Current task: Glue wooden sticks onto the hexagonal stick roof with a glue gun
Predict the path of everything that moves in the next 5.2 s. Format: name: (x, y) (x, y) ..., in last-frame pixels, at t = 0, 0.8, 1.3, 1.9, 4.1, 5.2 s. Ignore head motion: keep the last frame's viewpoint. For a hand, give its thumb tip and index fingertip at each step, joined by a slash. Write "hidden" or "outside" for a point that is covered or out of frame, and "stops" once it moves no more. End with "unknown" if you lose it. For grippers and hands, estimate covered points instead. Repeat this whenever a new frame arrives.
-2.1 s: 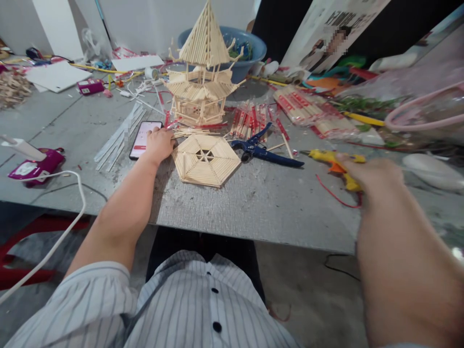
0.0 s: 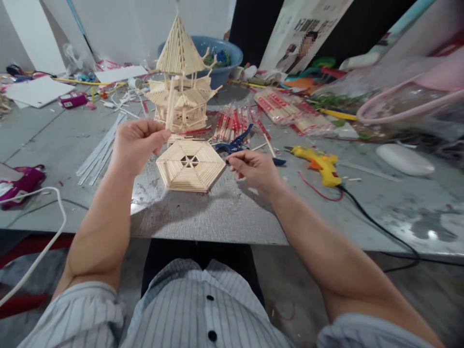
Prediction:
yellow hot glue gun: (319, 163) (319, 163) (319, 163) (319, 163) (327, 147) (272, 170)
pair of wooden sticks: (170, 108) (233, 163) (228, 172) (226, 173) (227, 157) (220, 157)
left hand: (171, 134)/(168, 137) (228, 182)/(224, 188) (229, 183)/(227, 188) (227, 183)/(225, 189) (217, 169)/(213, 176) (213, 167)/(208, 172)
right hand: (227, 159)/(226, 161) (232, 162)/(232, 171) (229, 161)/(226, 167) (227, 160)/(227, 158) (313, 159)/(323, 159) (252, 182)/(259, 173)

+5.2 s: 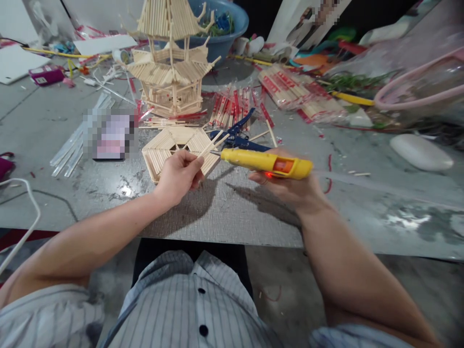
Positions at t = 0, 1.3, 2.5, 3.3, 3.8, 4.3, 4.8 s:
yellow hot glue gun: (270, 163) (264, 162) (274, 155) (369, 117) (360, 127) (350, 138) (338, 152)
pair of wooden sticks: (210, 147) (211, 146) (211, 146) (217, 144) (222, 143) (223, 143) (230, 154)
left hand: (203, 158)/(197, 165) (202, 159)/(197, 165) (202, 158)/(198, 164) (205, 159)/(199, 165) (208, 159)/(202, 168) (208, 160)/(204, 169) (212, 168)/(207, 174)
right hand: (245, 178)/(254, 167) (243, 174)/(255, 168) (247, 168)/(258, 159) (342, 119)/(344, 127) unknown

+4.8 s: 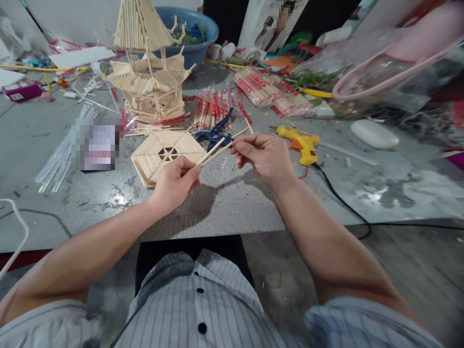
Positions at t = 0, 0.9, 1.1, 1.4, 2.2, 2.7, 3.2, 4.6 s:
left hand: (200, 168)/(195, 174) (206, 173)/(203, 180) (207, 173)/(204, 180) (206, 175)/(205, 180) (206, 176)/(205, 183) (206, 175)/(206, 183) (207, 176)/(205, 186) (204, 176)/(203, 186)
right hand: (232, 142)/(232, 146) (228, 143)/(230, 150) (227, 143)/(230, 150) (227, 145)/(229, 149) (226, 149)/(223, 147) (226, 148)/(228, 147) (226, 151)/(227, 149) (227, 153)/(224, 153)

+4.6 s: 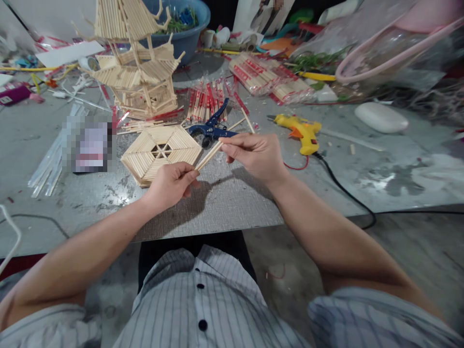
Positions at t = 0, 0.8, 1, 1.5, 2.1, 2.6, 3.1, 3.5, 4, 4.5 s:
pair of wooden sticks: (209, 156) (211, 159) (211, 159) (210, 154) (211, 155) (211, 155) (210, 157) (209, 158) (210, 158) (195, 145)
left hand: (197, 173)/(197, 183) (200, 175)/(197, 184) (201, 175)/(199, 181) (200, 171)/(199, 178) (200, 172)/(198, 181) (201, 170)/(200, 179) (199, 171)/(196, 181) (199, 172)/(195, 181) (200, 171)/(199, 179) (186, 158)/(188, 166)
right hand: (219, 147)/(216, 147) (220, 147)/(219, 145) (221, 145)/(219, 144) (224, 142)/(220, 137) (223, 138)/(219, 141) (221, 140)/(221, 144) (220, 142)/(220, 146) (219, 144)/(221, 148) (217, 145)/(221, 149) unknown

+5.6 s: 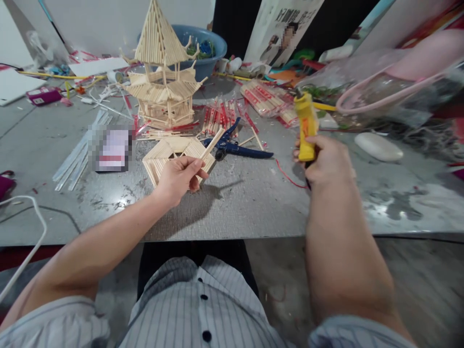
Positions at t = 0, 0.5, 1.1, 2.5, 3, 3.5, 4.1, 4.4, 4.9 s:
yellow hot glue gun: hidden (278, 142) (255, 164) (262, 159) (319, 128) (306, 148) (304, 151) stops
pair of wooden sticks: (210, 148) (208, 151) (209, 152) (210, 152) (219, 156) (224, 158) (223, 153) stops
left hand: (201, 160)/(203, 168) (201, 162)/(202, 170) (202, 164)/(203, 171) (202, 164)/(203, 171) (207, 169)/(207, 176) (211, 173)/(211, 180) (210, 168)/(211, 176) stops

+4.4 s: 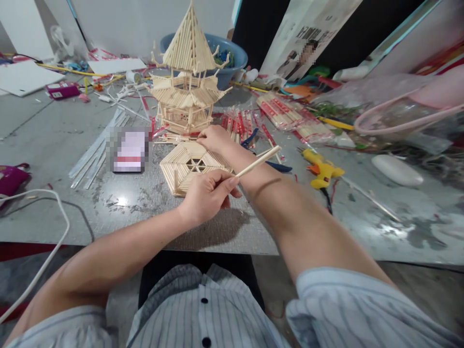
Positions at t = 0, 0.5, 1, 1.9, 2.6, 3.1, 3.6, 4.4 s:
pair of wooden sticks: (254, 163) (254, 163) (250, 162) (235, 156) (238, 160) (239, 161) (244, 161) (245, 163)
single wooden stick: hidden hidden (220, 133) (248, 158) (238, 164) (240, 163) (245, 164) (247, 166)
left hand: (238, 178)/(238, 187) (237, 177)/(237, 186) (235, 176)/(235, 184) (227, 170)/(225, 177) (227, 174)/(226, 180) (231, 175)/(227, 180) (236, 177)/(231, 180) (232, 171)/(228, 176)
right hand: (198, 141)/(198, 142) (199, 140)/(196, 142) (218, 135)/(215, 133) (242, 160)/(242, 165) (231, 161)/(236, 166) (233, 161)/(240, 164) (245, 162)/(239, 162) (251, 161)/(244, 164)

